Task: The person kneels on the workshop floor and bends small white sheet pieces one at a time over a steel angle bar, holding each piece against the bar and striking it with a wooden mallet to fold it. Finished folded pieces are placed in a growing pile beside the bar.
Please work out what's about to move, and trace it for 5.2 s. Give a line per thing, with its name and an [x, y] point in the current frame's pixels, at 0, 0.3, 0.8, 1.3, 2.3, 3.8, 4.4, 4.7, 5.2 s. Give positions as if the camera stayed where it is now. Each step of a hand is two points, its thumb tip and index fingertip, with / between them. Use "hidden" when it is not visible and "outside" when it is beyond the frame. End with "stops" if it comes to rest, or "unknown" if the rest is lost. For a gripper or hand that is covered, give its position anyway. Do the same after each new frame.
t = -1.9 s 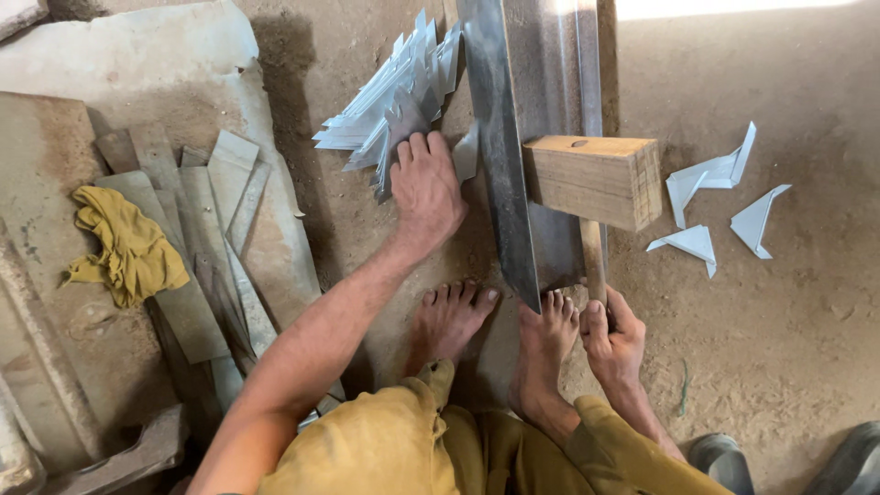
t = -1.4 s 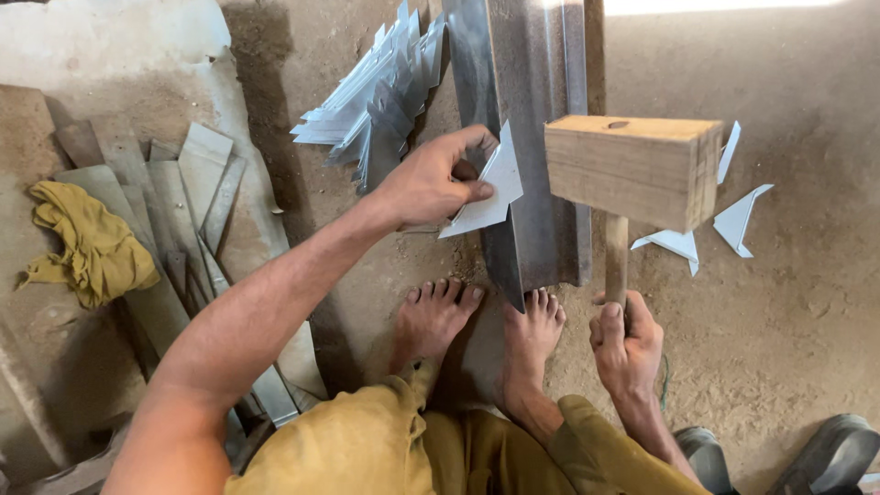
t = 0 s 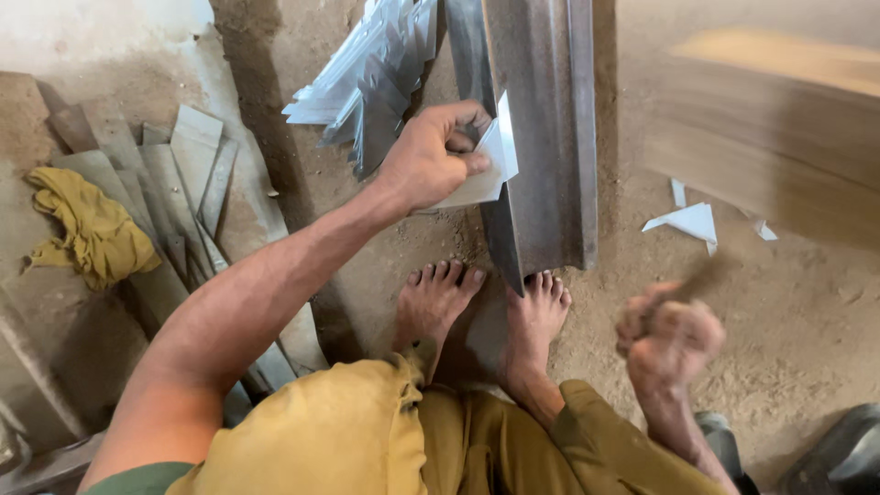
wooden mallet: [777, 144] [738, 121] [822, 352] [650, 118] [652, 96] [633, 143] [654, 163] [644, 158] [878, 265]
white triangular sheet metal piece: [490, 162] [490, 158] [496, 147] [491, 152] [548, 94] [474, 105] [476, 113] [478, 114] [483, 115]
left hand: [486, 160]/[490, 140] [483, 162]/[485, 141] [490, 163]/[469, 136] [491, 159]/[474, 149] [546, 75]/[541, 61] [466, 112]/[468, 106] [457, 106]/[471, 115] [461, 106]/[470, 114] [465, 105]/[474, 112]
right hand: [643, 308]/[636, 327] [635, 287]/[619, 308] [770, 361]/[683, 335] [607, 262]/[583, 295] [626, 263]/[643, 229] [635, 255]/[663, 247] [619, 298]/[610, 308] [612, 280]/[610, 299] [698, 311]/[657, 305]

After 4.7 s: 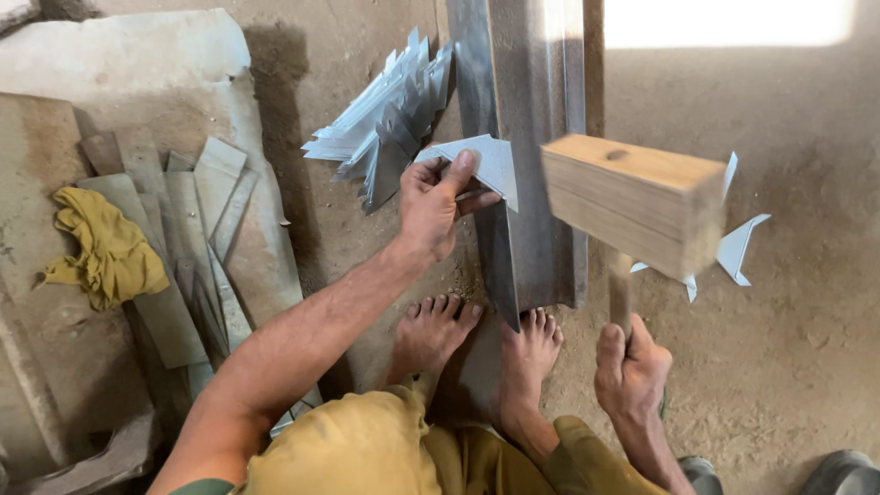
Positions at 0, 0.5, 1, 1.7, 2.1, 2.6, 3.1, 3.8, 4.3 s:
wooden mallet: [633, 209] [841, 315] [617, 169] outside [845, 224] [717, 192] [666, 187] [677, 195] [696, 258]
white triangular sheet metal piece: [484, 162] [488, 163] [488, 162] [499, 162] [495, 167] [495, 165] [566, 180] [563, 182] [596, 203]
left hand: [469, 154]/[477, 161] [473, 153]/[480, 160] [475, 154]/[483, 159] [490, 163]/[477, 124] [492, 168]/[466, 142] [506, 175]/[488, 146] [525, 217]/[532, 204] [524, 221]/[533, 201] [475, 184]/[459, 179]
right hand: [604, 321]/[602, 339] [687, 352]/[648, 346] [612, 311]/[600, 334] [766, 402]/[689, 379] [649, 318]/[600, 326] [640, 306]/[605, 315] [650, 299]/[643, 274] [634, 302]/[631, 281] [625, 338]/[615, 315]

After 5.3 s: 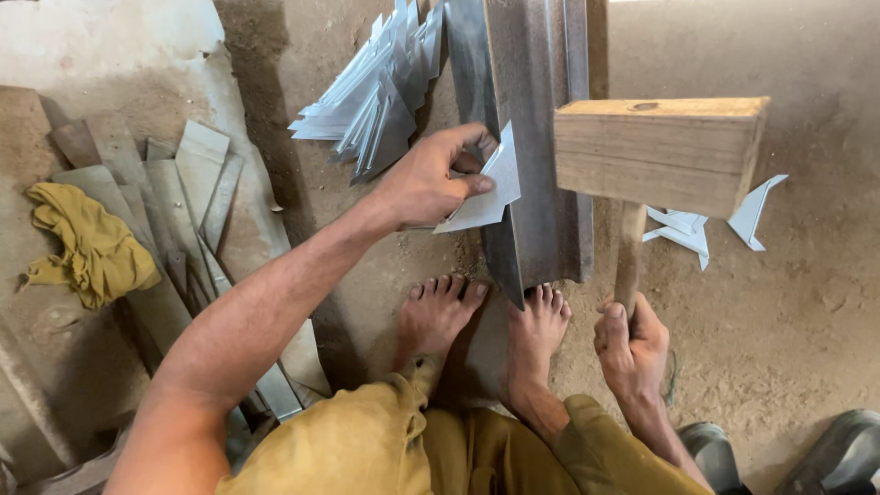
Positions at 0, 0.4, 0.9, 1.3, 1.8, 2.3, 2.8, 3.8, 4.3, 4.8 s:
wooden mallet: [655, 158] [701, 188] [812, 198] [803, 210] [597, 157] [727, 153] [715, 154] [652, 145] [613, 181] [613, 181]
white triangular sheet metal piece: [491, 186] [491, 185] [493, 185] [494, 180] [495, 177] [496, 177] [605, 139] [556, 135] [571, 280] [485, 141]
left hand: [488, 188]/[490, 166] [492, 182]/[495, 162] [491, 183]/[492, 167] [491, 182]/[489, 167] [489, 181]/[480, 170] [501, 174]/[479, 168] [574, 132]/[573, 119] [550, 119]/[539, 99] [543, 306]/[551, 293] [474, 150]/[473, 143]
right hand: [616, 305]/[605, 311] [623, 307]/[616, 320] [694, 350]/[666, 339] [674, 347]/[638, 339] [595, 292]/[587, 317] [630, 295]/[596, 310] [661, 300]/[665, 284] [619, 313]/[636, 283] [583, 307]/[613, 275] [610, 271]/[645, 251]

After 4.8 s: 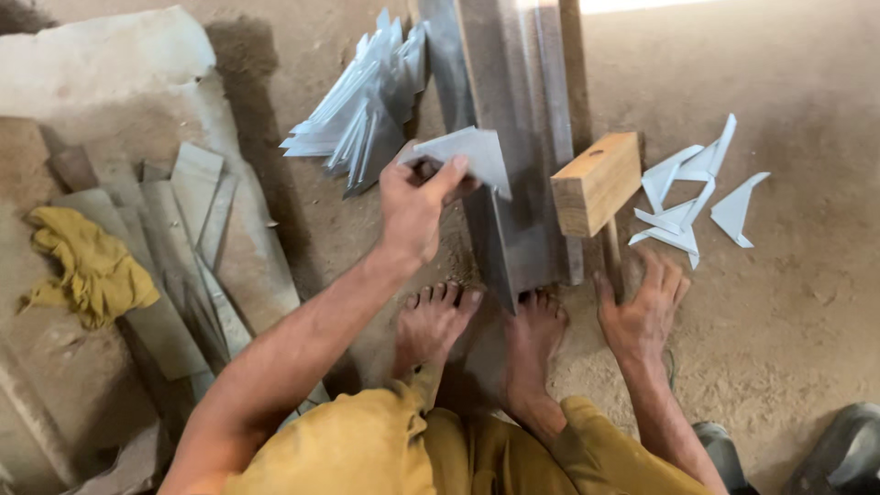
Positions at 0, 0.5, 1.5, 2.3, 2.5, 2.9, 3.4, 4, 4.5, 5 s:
wooden mallet: [598, 186] [632, 158] [700, 180] [590, 140] [795, 223] [862, 345] [825, 212] [713, 157] [654, 139] [609, 152]
white triangular sheet metal piece: [472, 154] [470, 150] [474, 151] [473, 152] [475, 152] [481, 152] [479, 156] [529, 143] [540, 155] [531, 161]
left hand: [461, 163]/[460, 156] [450, 143]/[451, 145] [458, 138]/[457, 140] [459, 135]/[463, 131] [458, 134]/[464, 131] [470, 129]/[448, 92] [477, 155]/[445, 130] [516, 154]/[515, 128] [508, 202]/[521, 182] [508, 201]/[525, 170]
right hand: [602, 275]/[635, 254] [613, 305]/[603, 319] [609, 300]/[610, 308] [614, 282]/[602, 310] [640, 303]/[604, 313] [830, 392]/[714, 351] [666, 328]/[610, 326] [634, 280]/[613, 277] [617, 290]/[611, 268] [606, 285]/[607, 267]

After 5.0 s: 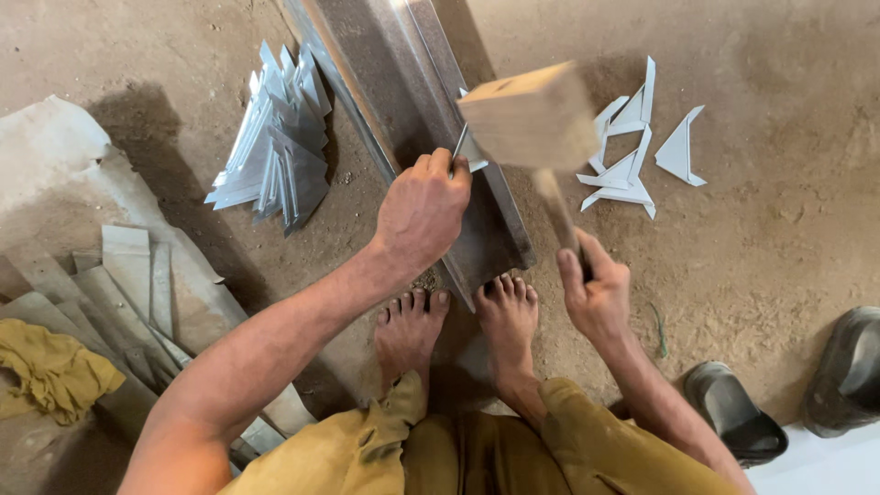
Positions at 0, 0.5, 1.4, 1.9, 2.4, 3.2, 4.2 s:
wooden mallet: [529, 121] [684, 134] [485, 168] [527, 132] [617, 188] [470, 143] [732, 300]
white triangular sheet metal piece: [467, 144] [525, 147] [641, 153] stops
white triangular sheet metal piece: hidden hidden [299, 148] [407, 193] [405, 197] [403, 208] [407, 177]
left hand: [447, 193]/[455, 159] [515, 218]/[529, 175] [332, 201]/[315, 176] [406, 196]/[397, 175] [405, 196]/[401, 179] [404, 194]/[400, 172] [414, 177]/[390, 173]
right hand: [565, 252]/[565, 233] [618, 267]/[611, 247] [535, 277]/[533, 256] [562, 266]/[553, 267] [591, 292]/[575, 277] [560, 272]/[565, 289] [700, 315]/[633, 299]

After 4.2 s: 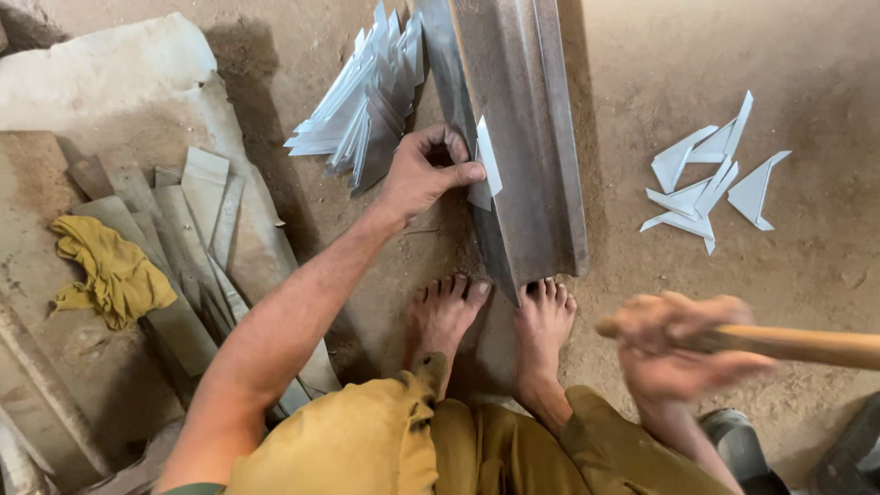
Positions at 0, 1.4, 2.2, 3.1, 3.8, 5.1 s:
wooden mallet: [811, 346] [645, 124] [635, 145] [661, 166] [789, 134] [864, 370]
white triangular sheet metal piece: [484, 165] [541, 126] [565, 281] [468, 142] [467, 141] [480, 141]
left hand: [492, 166]/[468, 157] [534, 109]/[531, 87] [537, 298]/[551, 278] [445, 130]/[455, 132] [448, 124]/[453, 128] [482, 136]/[456, 102]
right hand: [755, 358]/[684, 329] [623, 282]/[639, 249] [569, 301]/[588, 272] [617, 287]/[612, 290] [674, 297]/[644, 306] [824, 388]/[729, 333]

